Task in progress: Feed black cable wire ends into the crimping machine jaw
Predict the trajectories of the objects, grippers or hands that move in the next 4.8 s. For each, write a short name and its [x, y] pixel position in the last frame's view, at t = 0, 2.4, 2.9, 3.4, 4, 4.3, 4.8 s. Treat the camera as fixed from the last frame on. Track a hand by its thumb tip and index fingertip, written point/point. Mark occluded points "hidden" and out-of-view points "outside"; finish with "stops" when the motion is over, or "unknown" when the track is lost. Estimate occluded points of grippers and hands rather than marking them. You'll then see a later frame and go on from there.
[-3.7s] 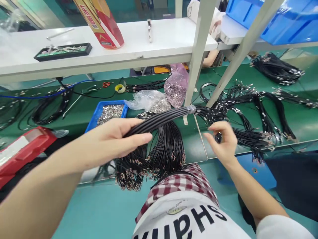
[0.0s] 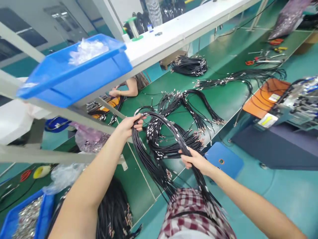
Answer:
bundle of black cables: [155, 116] [191, 93] stops
single black cable: hidden hidden hidden [252, 99] [259, 98] stops

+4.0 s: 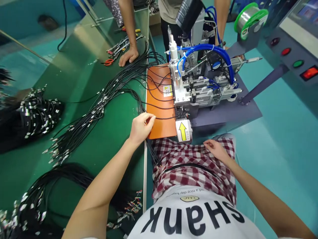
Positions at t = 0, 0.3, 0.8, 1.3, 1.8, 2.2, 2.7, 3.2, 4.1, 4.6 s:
left hand: [155, 117]/[156, 119] [170, 116]/[174, 111] [171, 116]/[175, 109] [171, 116]/[175, 108] [171, 116]/[176, 107] [171, 117]/[176, 107] [170, 118]/[175, 109] [171, 117]/[175, 109] [164, 122]/[166, 115] [163, 118]/[166, 111]
right hand: [204, 143]/[204, 143] [190, 114]/[189, 116] [187, 109]/[187, 112] [187, 108]/[188, 111] [186, 105]/[188, 109] [186, 104]/[187, 109] [186, 105]/[188, 109] [185, 106]/[187, 109] [196, 128]/[196, 129] [197, 140]/[198, 142]

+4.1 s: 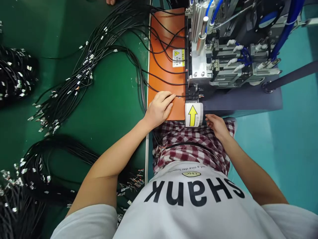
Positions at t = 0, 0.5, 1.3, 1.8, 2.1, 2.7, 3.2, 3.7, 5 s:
single black cable: hidden hidden [142, 102] [156, 95] [163, 94] [163, 92] [162, 92] [162, 92] [162, 94]
left hand: [173, 105]/[177, 96] [173, 99]/[177, 90] [159, 122]/[161, 126] [186, 100]/[189, 95] [196, 97]/[199, 97] [196, 91]/[197, 94] [196, 91]/[197, 92] [200, 90]/[197, 93] [201, 90]/[195, 97]
right hand: [207, 116]/[206, 116] [205, 128]/[205, 130] [218, 122]/[216, 121] [195, 99]/[194, 97] [200, 100]/[198, 98] [203, 90]/[202, 95] [201, 92]/[201, 95] [200, 97]/[200, 99] [200, 96]/[198, 95]

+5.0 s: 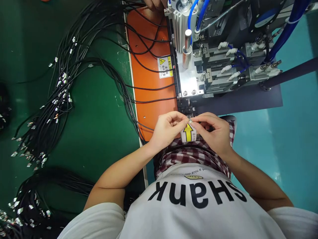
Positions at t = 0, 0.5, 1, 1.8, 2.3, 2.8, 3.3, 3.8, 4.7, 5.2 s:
single black cable: [149, 129] [149, 129] [153, 115] [154, 111] stops
left hand: [194, 121]/[188, 123] [193, 124]/[190, 122] [183, 113]/[189, 110] stops
right hand: [193, 124]/[191, 122] [196, 120]/[196, 123] [197, 107]/[198, 110] [196, 105]/[197, 109] [197, 106]/[198, 108] [198, 107]/[198, 109] [197, 106]/[199, 108] [198, 106]/[199, 110] [197, 104]/[199, 108] [200, 100]/[198, 107]

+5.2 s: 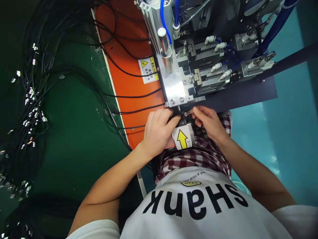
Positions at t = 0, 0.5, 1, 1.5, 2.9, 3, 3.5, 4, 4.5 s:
single black cable: [139, 127] [140, 126] [140, 129] [135, 133] [134, 117] stops
single black cable: hidden hidden hidden hidden [126, 151] [132, 151] [136, 148] [137, 149] [139, 148]
left hand: [175, 123]/[180, 117] [175, 124]/[180, 117] [173, 125]/[180, 120] [155, 140]/[162, 129] [164, 152]/[168, 146] [174, 151]/[177, 143] [179, 147]/[185, 142] [182, 146]/[183, 142] [185, 143]/[187, 135]
right hand: [191, 108]/[190, 114] [186, 109]/[189, 115] [187, 112]/[189, 117] [202, 127]/[200, 127] [183, 153]/[180, 145] [183, 149]/[181, 144] [189, 142]/[188, 140] [188, 141]/[189, 139] [186, 140]/[188, 140]

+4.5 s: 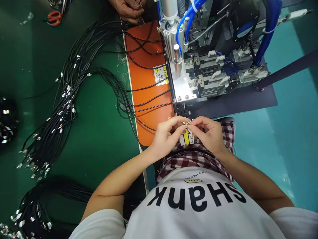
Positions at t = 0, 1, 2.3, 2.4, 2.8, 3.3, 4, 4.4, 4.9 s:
left hand: [187, 128]/[189, 123] [187, 124]/[183, 126] [186, 125]/[185, 126] [186, 126]/[185, 125] [186, 125]/[183, 126] [185, 126]/[182, 126] [187, 125]/[184, 126] [185, 123]/[182, 126] [184, 123]/[180, 126]

